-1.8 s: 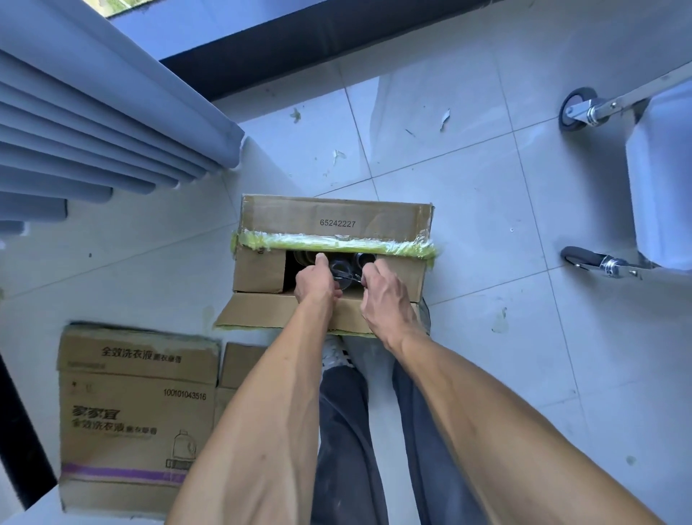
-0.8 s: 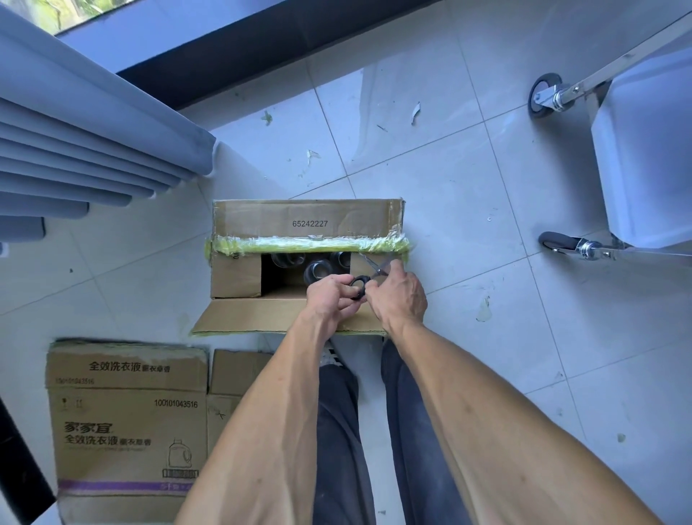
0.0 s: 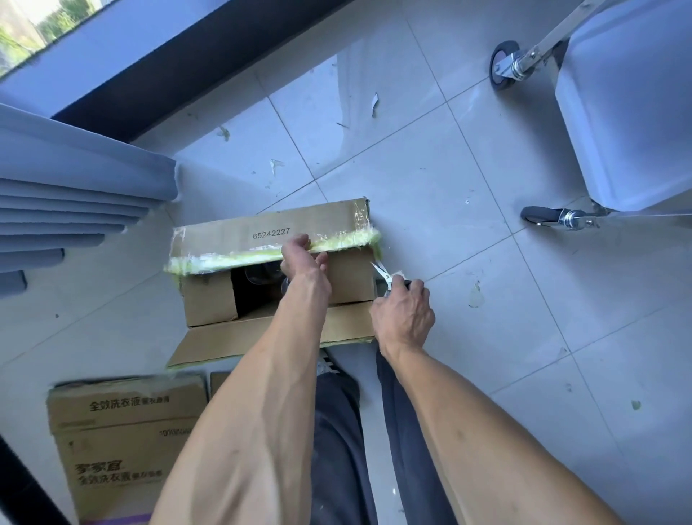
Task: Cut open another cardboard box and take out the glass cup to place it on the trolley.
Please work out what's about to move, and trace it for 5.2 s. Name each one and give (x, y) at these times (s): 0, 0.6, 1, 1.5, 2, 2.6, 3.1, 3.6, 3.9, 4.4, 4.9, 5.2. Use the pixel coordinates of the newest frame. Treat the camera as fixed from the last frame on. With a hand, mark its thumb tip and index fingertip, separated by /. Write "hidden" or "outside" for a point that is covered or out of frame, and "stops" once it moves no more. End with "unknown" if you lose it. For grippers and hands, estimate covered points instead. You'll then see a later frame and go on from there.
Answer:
open cardboard box with yellow tape: (277, 281) (272, 262) (287, 256) stops
black-handled scissors: (389, 280) (386, 268) (358, 265) (286, 277) (217, 329) (259, 484) outside outside outside outside outside outside
left hand: (311, 236)/(315, 238) (325, 209)/(316, 175) (277, 229)/(276, 206) (212, 264)/(220, 262) (136, 353)/(133, 339) outside/(253, 520) outside outside outside outside outside outside
right hand: (392, 300)/(395, 287) (391, 285)/(399, 275) (358, 278)/(366, 264) (282, 290)/(288, 283) (218, 331)/(213, 326) (247, 504)/(248, 491) outside outside outside outside outside outside

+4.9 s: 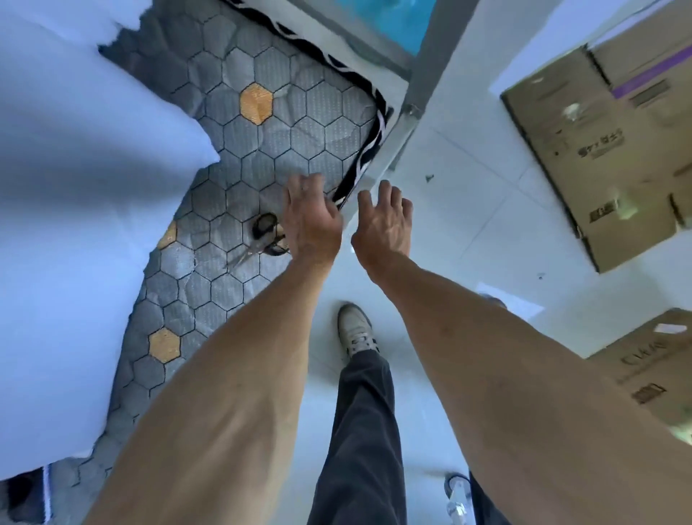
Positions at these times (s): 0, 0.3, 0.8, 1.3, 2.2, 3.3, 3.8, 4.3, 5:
open cardboard box with yellow tape: (649, 368) (649, 368) (649, 368) (649, 368) outside (652, 445) (594, 449) (547, 473) (470, 479)
left hand: (320, 202)/(320, 184) (431, 193)/(432, 177) (667, 258)/(664, 244) outside outside (605, 414)/(602, 422) (533, 445)/(537, 437) (486, 466)/(489, 458) (407, 491)/(410, 483)
right hand: (374, 227)/(368, 200) (485, 227)/(491, 204) outside outside outside (591, 465)/(587, 450) (545, 488)/(542, 471) (493, 503)/(494, 489) (418, 524)/(429, 512)

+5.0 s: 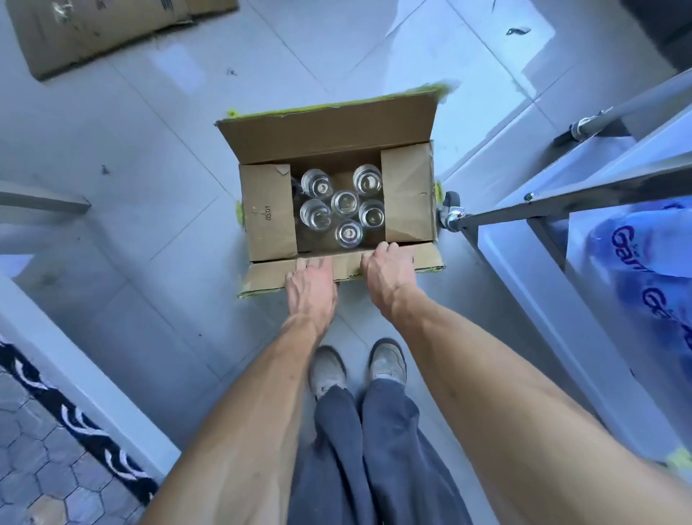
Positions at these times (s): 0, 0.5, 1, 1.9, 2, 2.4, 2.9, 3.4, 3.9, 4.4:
open cardboard box with yellow tape: (337, 198) (340, 229) (336, 219) stops
clear glass cup: (315, 214) (315, 214) (315, 214) (326, 222) (327, 226) (323, 228) (321, 228) (321, 223) (364, 218) (495, 262)
clear glass cup: (372, 214) (372, 214) (372, 214) (368, 218) (369, 218) (367, 215) (365, 215) (371, 220) (441, 254) (536, 291)
left hand: (327, 277)/(325, 270) (333, 316)/(330, 305) (314, 261)/(318, 258) (337, 240)/(317, 208) (331, 236)/(313, 202) (327, 234)/(317, 199) (329, 234)/(317, 208) (331, 241)/(315, 210) (393, 269)/(365, 228) (516, 314)/(516, 268)
right hand: (376, 274)/(371, 256) (376, 306)/(376, 290) (370, 259)/(367, 259) (362, 233)/(369, 202) (362, 233)/(368, 193) (360, 225)/(365, 202) (362, 218)/(370, 187) (365, 242)/(368, 210) (427, 291)/(458, 255) (514, 308)/(568, 295)

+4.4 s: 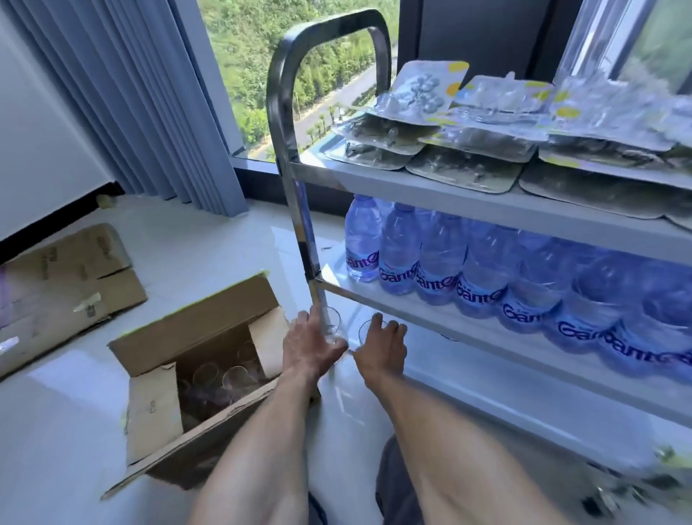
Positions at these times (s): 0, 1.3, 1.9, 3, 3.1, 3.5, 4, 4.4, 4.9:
clear glass cup: (325, 325) (355, 318) stops
clear glass cup: (371, 333) (387, 326) (384, 336) stops
clear glass cup: (235, 378) (235, 378) (235, 378) (240, 368) (239, 372) (241, 373) (232, 369) (231, 377) (204, 348)
clear glass cup: (251, 353) (251, 353) (251, 353) (251, 353) (251, 353) (249, 349) (246, 354) (245, 352) (239, 317)
left hand: (341, 339)/(320, 308) (358, 328)/(343, 304) (331, 327)/(331, 323) (245, 370)/(231, 366) (249, 374)/(234, 367) (244, 375)/(230, 363) (241, 367)/(222, 372) (225, 376)/(218, 374) (225, 352)/(196, 349)
right hand: (355, 347)/(378, 316) (376, 329)/(404, 318) (366, 352)/(383, 350) (255, 353)/(256, 337) (257, 356)/(256, 337) (255, 353)/(249, 341) (252, 359)/(248, 337) (243, 354)/(240, 341) (225, 327)/(247, 307)

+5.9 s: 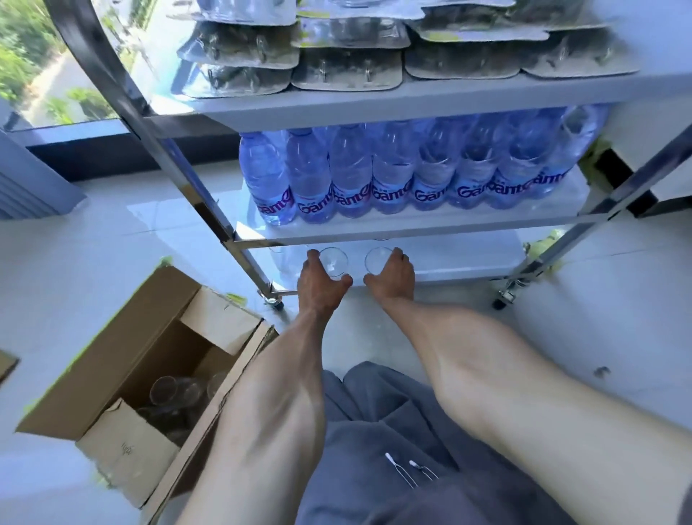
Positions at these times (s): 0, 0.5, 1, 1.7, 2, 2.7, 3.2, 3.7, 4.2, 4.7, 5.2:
clear glass cup: (332, 264) (353, 254) (356, 257) stops
clear glass cup: (169, 392) (169, 392) (169, 392) (169, 392) (169, 392) (169, 392) (169, 392) (169, 391) (170, 390) (176, 384) (184, 376)
clear glass cup: (217, 386) (217, 386) (217, 386) (217, 386) (217, 386) (217, 386) (217, 386) (217, 386) (211, 393) (222, 387) (218, 366)
left hand: (349, 276)/(321, 258) (368, 258)/(341, 239) (369, 251)/(347, 241) (363, 257)/(342, 254) (367, 257)/(344, 253) (317, 282)/(317, 287) (250, 307)/(256, 307) (173, 378)/(157, 385) (184, 381)/(141, 403) (191, 374)/(158, 393) (196, 363)/(170, 385)
right hand: (368, 278)/(393, 256) (376, 262)/(394, 243) (381, 258)/(395, 241) (386, 266)/(407, 245) (387, 264)/(406, 250) (372, 286)/(375, 284) (321, 295)/(321, 290) (199, 327)/(195, 325) (206, 392)/(212, 370) (216, 382)/(217, 370) (212, 375)/(211, 353)

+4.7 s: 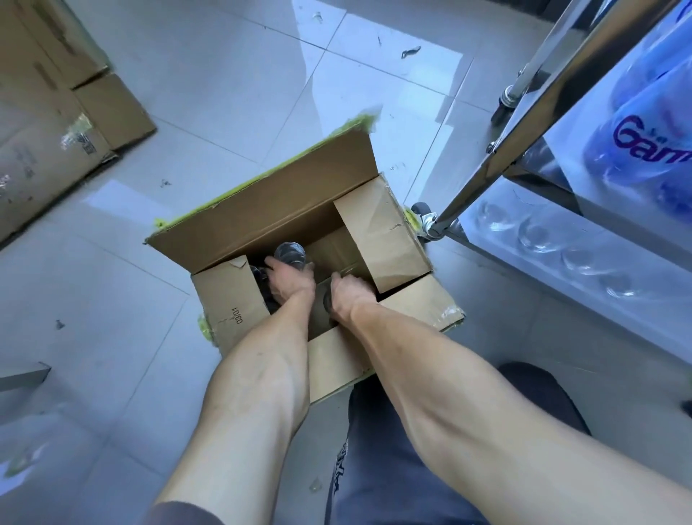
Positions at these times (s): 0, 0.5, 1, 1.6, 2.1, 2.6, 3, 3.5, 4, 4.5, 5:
clear glass cup: (290, 258) (304, 259) (310, 236) (526, 235) (514, 235) (508, 228) (508, 219) (513, 217) (510, 214) (512, 212) (508, 215)
clear glass cup: (336, 298) (347, 279) (407, 254) (621, 283) (580, 263) (572, 254) (581, 248) (584, 245) (578, 241) (574, 239) (561, 237)
left hand: (312, 265)/(274, 262) (327, 261)/(291, 266) (341, 241)/(292, 244) (561, 265)/(507, 231) (541, 261)/(502, 231) (533, 252)/(491, 221) (536, 242)/(490, 210) (542, 243)/(494, 201) (527, 244)/(493, 211) (532, 237)/(495, 202) (531, 229)/(496, 194)
right hand: (338, 295)/(341, 279) (341, 290)/(351, 265) (400, 254)/(432, 231) (597, 291)/(646, 290) (561, 271)/(602, 268) (554, 261)/(597, 256) (562, 253)/(606, 250) (562, 256)/(612, 250) (553, 259)/(608, 250) (552, 256)/(595, 254) (544, 248)/(586, 247)

